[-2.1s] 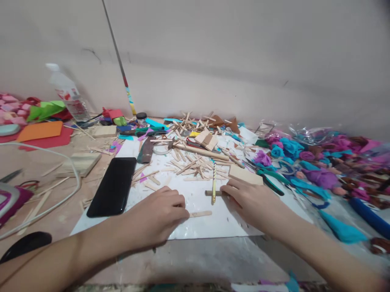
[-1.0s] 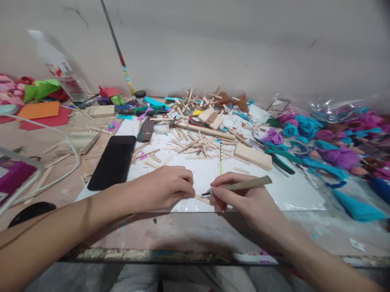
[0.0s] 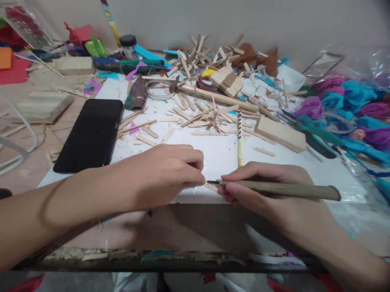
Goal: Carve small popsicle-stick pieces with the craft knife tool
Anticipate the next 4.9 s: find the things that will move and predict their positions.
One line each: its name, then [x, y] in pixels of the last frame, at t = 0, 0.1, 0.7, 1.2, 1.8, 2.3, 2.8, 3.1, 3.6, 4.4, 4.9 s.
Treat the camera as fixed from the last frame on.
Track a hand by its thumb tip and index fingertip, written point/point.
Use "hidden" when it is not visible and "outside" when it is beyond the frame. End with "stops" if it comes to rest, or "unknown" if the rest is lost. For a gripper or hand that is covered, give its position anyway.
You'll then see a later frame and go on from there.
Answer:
craft knife with olive-green handle: [274, 188] [273, 188] [277, 200] [282, 203] [287, 205] [283, 200] [282, 205] [288, 208] [300, 201] [283, 198] [282, 214]
flat wooden popsicle stick: [210, 187] [210, 187] [210, 187] [211, 188] [211, 188] [211, 188] [210, 188] [210, 187] [212, 183] [214, 177] [213, 178]
left hand: [194, 173]/[194, 193] [194, 172]/[195, 193] [184, 178]/[195, 192] [183, 179]/[189, 193] [184, 178]/[193, 192] [189, 176]/[198, 189] [182, 177]/[189, 192] [182, 178]/[191, 192] [192, 181]/[200, 191] [194, 183]/[193, 197] [194, 188]/[194, 196]
right hand: [222, 183]/[222, 187] [222, 183]/[222, 188] [223, 188]/[222, 193] [226, 189]/[227, 197] [228, 190]/[229, 198] [227, 189]/[225, 194] [227, 193]/[226, 197] [228, 193]/[229, 199] [237, 185]/[236, 191] [231, 178]/[229, 185] [230, 182]/[230, 197]

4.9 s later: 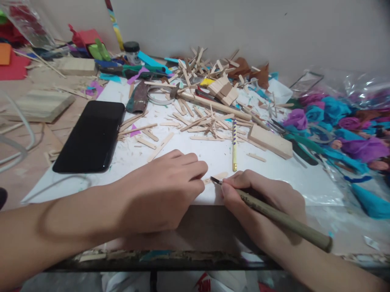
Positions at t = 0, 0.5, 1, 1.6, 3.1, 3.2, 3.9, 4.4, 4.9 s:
craft knife with olive-green handle: [271, 213] [270, 214] [271, 216] [270, 211] [265, 212] [265, 213] [265, 199] [263, 194] [262, 196]
flat wooden popsicle stick: [210, 180] [211, 180] [212, 181] [212, 180] [211, 180] [210, 181] [207, 189] stops
left hand: [192, 190]/[191, 198] [186, 197]/[190, 203] [184, 197]/[189, 205] [182, 195]/[189, 203] [180, 193]/[187, 201] [181, 193]/[187, 201] [184, 184]/[196, 196] [185, 185]/[193, 197] [188, 187]/[196, 197]
right hand: [226, 184]/[226, 199] [225, 187]/[227, 201] [227, 186]/[228, 203] [226, 186]/[226, 199] [220, 188]/[221, 202] [221, 189]/[224, 205] [223, 191]/[219, 195] [224, 191]/[219, 195] [221, 193]/[221, 198]

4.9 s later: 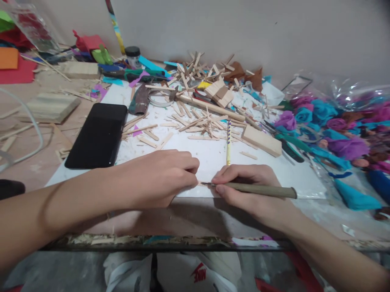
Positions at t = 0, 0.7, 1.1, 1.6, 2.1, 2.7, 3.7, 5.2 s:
craft knife with olive-green handle: [250, 188] [250, 190] [259, 187] [253, 190] [250, 199] [251, 202] [250, 198] [252, 199]
flat wooden popsicle stick: [202, 184] [204, 184] [207, 178] stops
left hand: [186, 181]/[193, 191] [187, 181]/[192, 192] [190, 179]/[194, 186] [194, 178]/[192, 187] [183, 184]/[190, 189] [179, 185]/[187, 191] [181, 188]/[188, 191] [183, 191]/[189, 192]
right hand: [216, 187]/[215, 191] [217, 189]/[216, 194] [223, 179]/[221, 184] [217, 177]/[217, 184] [216, 181]/[218, 193] [215, 184]/[221, 197] [215, 182]/[218, 194] [217, 180]/[219, 192]

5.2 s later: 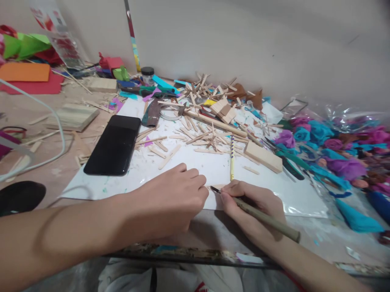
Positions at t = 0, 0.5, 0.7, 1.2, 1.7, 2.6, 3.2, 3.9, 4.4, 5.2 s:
craft knife with olive-green handle: [255, 213] [258, 210] [256, 211] [274, 191] [254, 170] [242, 173] stops
flat wooden popsicle stick: [212, 188] [213, 189] [213, 190] [214, 191] [208, 181] [206, 178] stops
left hand: [189, 202]/[195, 203] [193, 203]/[195, 203] [193, 204]/[195, 204] [198, 193]/[195, 197] [192, 179]/[191, 189] [196, 175]/[198, 182] [194, 179]/[197, 182] [197, 178]/[198, 183] stops
right hand: [222, 193]/[224, 205] [224, 193]/[227, 206] [222, 194]/[225, 207] [235, 177]/[238, 189] [221, 168]/[224, 181] [218, 170]/[220, 183] [218, 169]/[219, 179] [217, 172]/[220, 183] stops

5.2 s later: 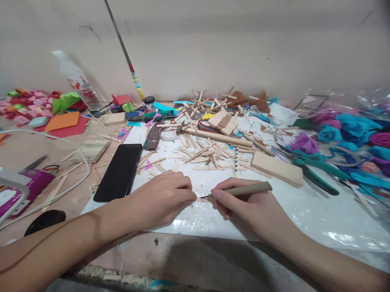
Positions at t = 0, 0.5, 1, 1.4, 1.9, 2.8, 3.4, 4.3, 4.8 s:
left hand: [193, 200]/[196, 204] [192, 200]/[194, 205] [193, 199]/[195, 204] [192, 199]/[194, 205] [189, 199]/[191, 204] [191, 202]/[196, 208] [189, 202]/[190, 213] [191, 203]/[196, 209] [191, 203]/[194, 211]
right hand: [210, 191]/[214, 205] [211, 192]/[215, 207] [212, 193]/[219, 209] [214, 192]/[221, 208] [216, 185]/[218, 195] [213, 190]/[217, 206] [206, 198]/[207, 209] [209, 192]/[212, 204] [206, 196]/[209, 206]

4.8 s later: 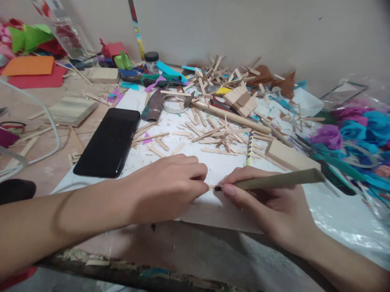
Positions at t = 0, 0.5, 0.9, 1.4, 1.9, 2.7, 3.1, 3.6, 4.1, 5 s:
craft knife with olive-green handle: [267, 182] [271, 184] [258, 189] [262, 176] [271, 189] [272, 188] [282, 177] [259, 180] [266, 188] [258, 185]
flat wooden popsicle stick: [213, 187] [212, 188] [211, 191] [215, 189] [212, 184] [213, 192] [218, 203] [206, 215] [205, 202] [206, 200]
left hand: [199, 189]/[200, 197] [196, 190]/[193, 199] [203, 193]/[196, 198] [208, 193]/[206, 195] [204, 185]/[202, 188] [205, 188]/[200, 192] [200, 188]/[201, 197] [200, 192]/[208, 195] [211, 223]/[208, 180] [215, 221]/[211, 173]
right hand: [222, 183]/[224, 195] [221, 184]/[223, 198] [218, 189]/[219, 201] [227, 181]/[231, 196] [232, 180]/[224, 182] [231, 178]/[235, 186] [248, 180]/[246, 190] [231, 183]/[232, 199] [229, 190]/[230, 198] [221, 185]/[228, 205]

